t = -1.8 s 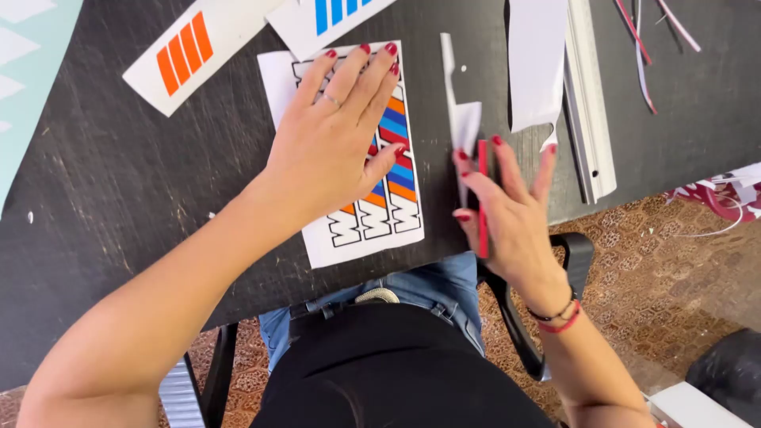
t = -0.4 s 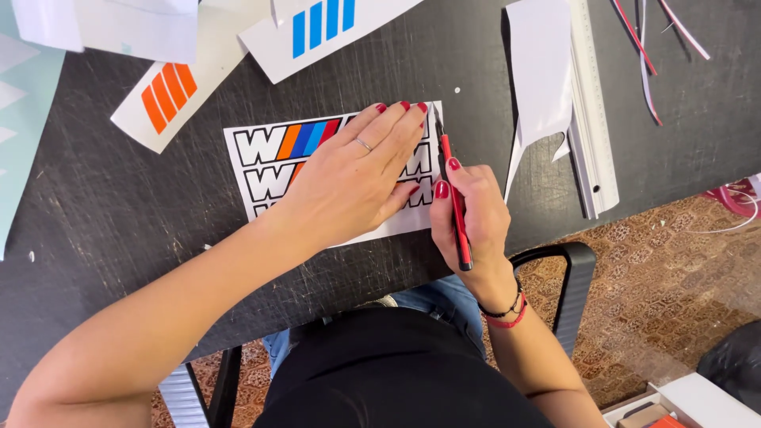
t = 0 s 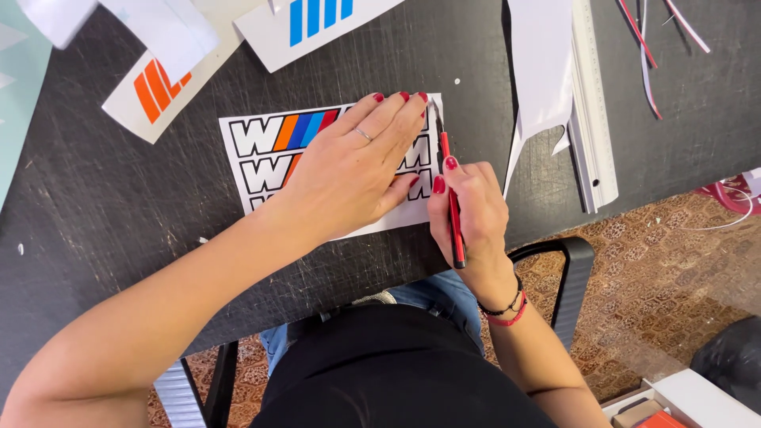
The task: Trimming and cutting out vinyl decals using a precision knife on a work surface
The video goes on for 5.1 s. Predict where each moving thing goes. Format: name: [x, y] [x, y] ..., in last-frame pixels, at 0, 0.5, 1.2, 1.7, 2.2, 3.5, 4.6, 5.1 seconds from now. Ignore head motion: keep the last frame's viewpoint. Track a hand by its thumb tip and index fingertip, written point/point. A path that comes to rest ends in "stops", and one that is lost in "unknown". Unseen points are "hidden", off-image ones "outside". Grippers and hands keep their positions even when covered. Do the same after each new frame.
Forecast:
W/M striped decal sheet: [333, 170] [333, 170] [333, 170] [333, 170] [327, 175] [380, 159] stops
red craft knife: [451, 190] [450, 214] [454, 263] [488, 289] [488, 226] [451, 161] [447, 178] [449, 215]
short white offcut strip: hidden hidden hidden hidden [455, 160] [516, 129] stops
left hand: [418, 174]/[420, 108] [420, 176]/[419, 110] [418, 175]/[419, 110] [417, 175]/[419, 111] [409, 185]/[418, 122] [408, 129]/[409, 70] [412, 129]/[417, 65] [410, 127]/[418, 64]
right hand: [444, 182]/[445, 171] [443, 204]/[446, 194] [446, 253]/[448, 249] [487, 279]/[459, 284] [480, 211]/[469, 185] [442, 144]/[448, 116] [438, 161]/[440, 136] [441, 201]/[445, 175]

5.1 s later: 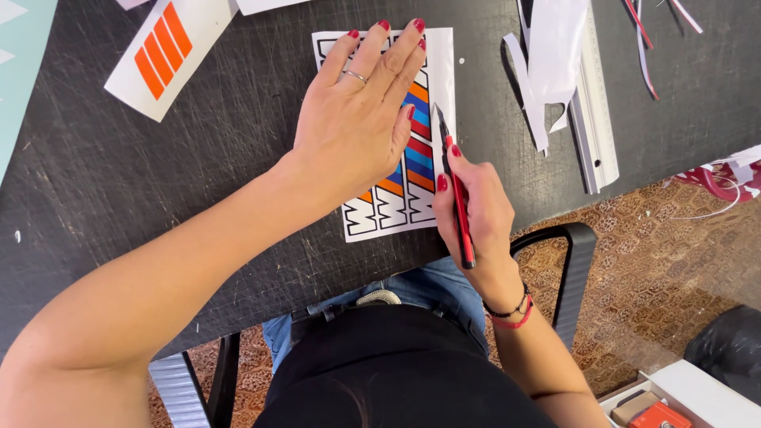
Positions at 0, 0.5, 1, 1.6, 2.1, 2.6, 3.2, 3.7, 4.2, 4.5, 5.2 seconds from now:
red craft knife: [457, 193] [461, 238] [475, 312] [496, 241] [460, 223] [452, 123] [444, 180] [445, 158] [439, 165] [425, 150] [437, 237]
long white offcut strip: hidden hidden hidden [465, 150] [508, 55] stops
left hand: [414, 107]/[422, 41] [416, 102]/[422, 43] [415, 105]/[421, 44] [425, 125]/[422, 38] [403, 209]/[356, 92] [390, 226]/[359, 107] [391, 221]/[353, 103] [391, 219]/[354, 104] [382, 218]/[353, 104] [380, 219]/[358, 107] [375, 205]/[335, 109]
right hand: [448, 179]/[452, 152] [452, 224]/[456, 202] [464, 307]/[468, 288] [485, 231]/[477, 211] [435, 220]/[425, 205] [430, 124]/[404, 137] [443, 175]/[417, 180] [425, 162]/[404, 139] [412, 188]/[401, 137] [430, 160]/[391, 129] [427, 274]/[399, 241]

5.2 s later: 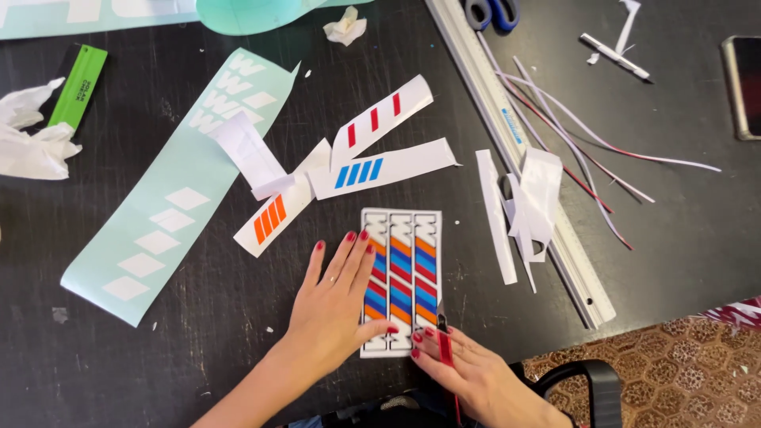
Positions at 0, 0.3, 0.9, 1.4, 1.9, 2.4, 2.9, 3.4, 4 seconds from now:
W/M striped decal sheet: [401, 282] [401, 292] [467, 305] [463, 157] [375, 177] [367, 180] [367, 173] [370, 212] [405, 172]
red craft knife: [447, 357] [464, 364] [569, 281] [590, 198] [495, 189] [501, 193] [497, 190] [480, 189] [521, 158]
left hand: [397, 325]/[370, 250] [412, 411]/[394, 337] outside/[408, 418] [333, 249]/[332, 203] [307, 238]/[316, 227] [297, 247]/[301, 229] [299, 245]/[307, 234] [355, 222]/[238, 154] [337, 211]/[297, 155]
right hand: [438, 392]/[414, 358] [448, 374]/[429, 356] [556, 251]/[474, 251] [529, 179]/[520, 148] [460, 181]/[458, 180] [459, 179]/[458, 182] [457, 177]/[458, 180] [451, 198]/[440, 199] [485, 172]/[485, 167]

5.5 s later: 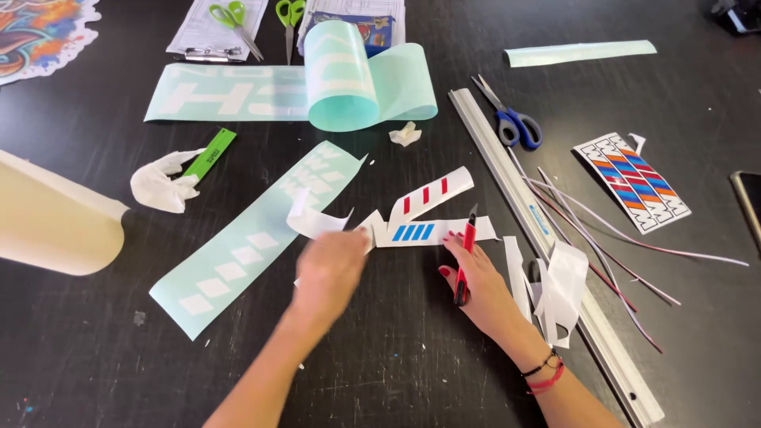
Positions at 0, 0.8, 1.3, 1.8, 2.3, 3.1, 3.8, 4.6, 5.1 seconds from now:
red craft knife: [466, 254] [411, 288] [340, 235] [403, 350] [508, 268] [451, 262] [459, 283] [414, 358] [550, 300]
mint-green sheet with white decals: [256, 238] [261, 307] [302, 334] [280, 294] [352, 260] [345, 250] stops
white strip with orange stripes: [366, 231] [337, 259] [330, 211] [368, 335] [402, 309] [402, 309] [402, 309] [428, 332] [555, 253]
white strip with blue stripes: [433, 232] [433, 232] [433, 232] [433, 232] [433, 232] [452, 228] [459, 234] stops
wide white paper scrap: [564, 288] [564, 288] [564, 288] [564, 288] [564, 288] [564, 288] [564, 288] [564, 288] [584, 257]
left hand: [359, 242]/[354, 246] [303, 334]/[253, 323] [359, 368]/[294, 346] [318, 321]/[270, 288] [385, 301]/[347, 260] [376, 266]/[339, 232] [351, 297]/[342, 230] [351, 293]/[341, 227] [355, 301]/[346, 234]
right hand: [439, 271]/[442, 243] [390, 302]/[378, 287] [329, 256]/[318, 242] [391, 366]/[385, 370] [491, 264]/[478, 273] [420, 282]/[428, 248] [447, 292]/[438, 277] [417, 399]/[410, 382] [539, 317]/[528, 296]

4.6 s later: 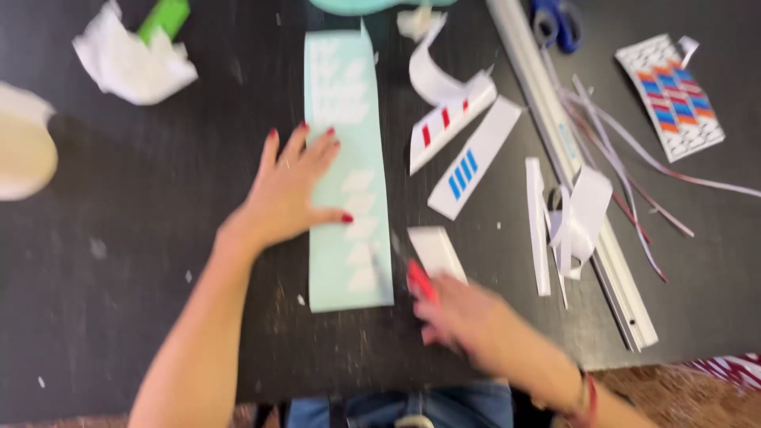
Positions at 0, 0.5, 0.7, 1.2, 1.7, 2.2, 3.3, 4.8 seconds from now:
red craft knife: [424, 289] [566, 228] [587, 204] [578, 203] [448, 185] [429, 195] [394, 223] [389, 225]
mint-green sheet with white decals: [347, 170] [347, 170] [347, 170] [373, 204] [365, 214] [365, 223] stops
white strip with orange stripes: [438, 262] [577, 178] [598, 150] [589, 172] stops
wide white paper scrap: [584, 216] [614, 184] [636, 171] [633, 159] stops
left hand: [352, 219]/[337, 142] [356, 228]/[343, 150] [375, 252]/[362, 174] [375, 209]/[362, 150] [378, 209]/[352, 169] [376, 211]/[358, 160] [359, 212]/[356, 179] [352, 196]/[351, 181]
right hand: [426, 328]/[423, 315] [551, 246]/[544, 224] [598, 234]/[568, 202] [600, 210]/[605, 163] [449, 192]/[439, 185] [428, 208]/[427, 188] [413, 226]/[406, 229] [409, 224]/[406, 233]

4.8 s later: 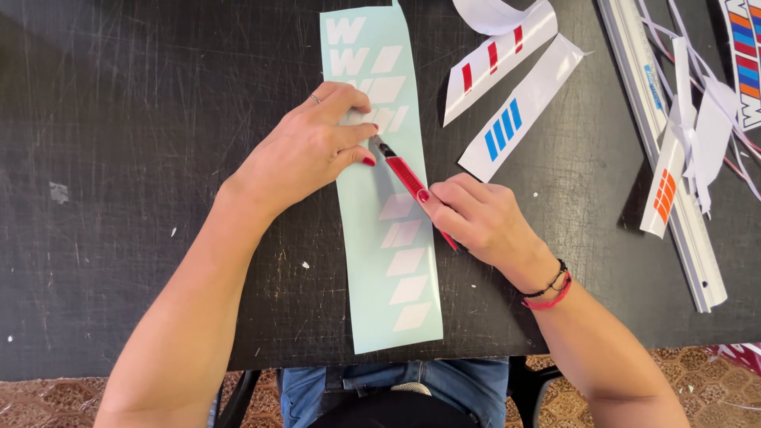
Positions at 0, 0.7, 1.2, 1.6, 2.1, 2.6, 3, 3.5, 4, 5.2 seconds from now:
red craft knife: [414, 190] [436, 191] [439, 193] [441, 169] [427, 163] [434, 167] [440, 194] [456, 180] [458, 159] [431, 187]
mint-green sheet with white decals: [380, 178] [380, 178] [380, 178] [380, 178] [389, 180] [390, 181] [385, 201] [390, 194] stops
left hand: [371, 152]/[371, 133] [358, 138]/[389, 122] [364, 140]/[396, 117] [355, 143]/[402, 88] [368, 152]/[387, 91] [374, 156]/[388, 91] [376, 169]/[391, 115] [383, 170]/[394, 114] [376, 165]/[394, 82] [364, 150]/[376, 133]
right hand: [436, 191]/[433, 203] [446, 194]/[447, 199] [452, 193]/[456, 205] [455, 171]/[457, 187] [448, 161]/[439, 171] [450, 168]/[443, 175] [446, 194]/[433, 189] [442, 180]/[438, 169] [445, 166]/[448, 152] [419, 185]/[412, 175]

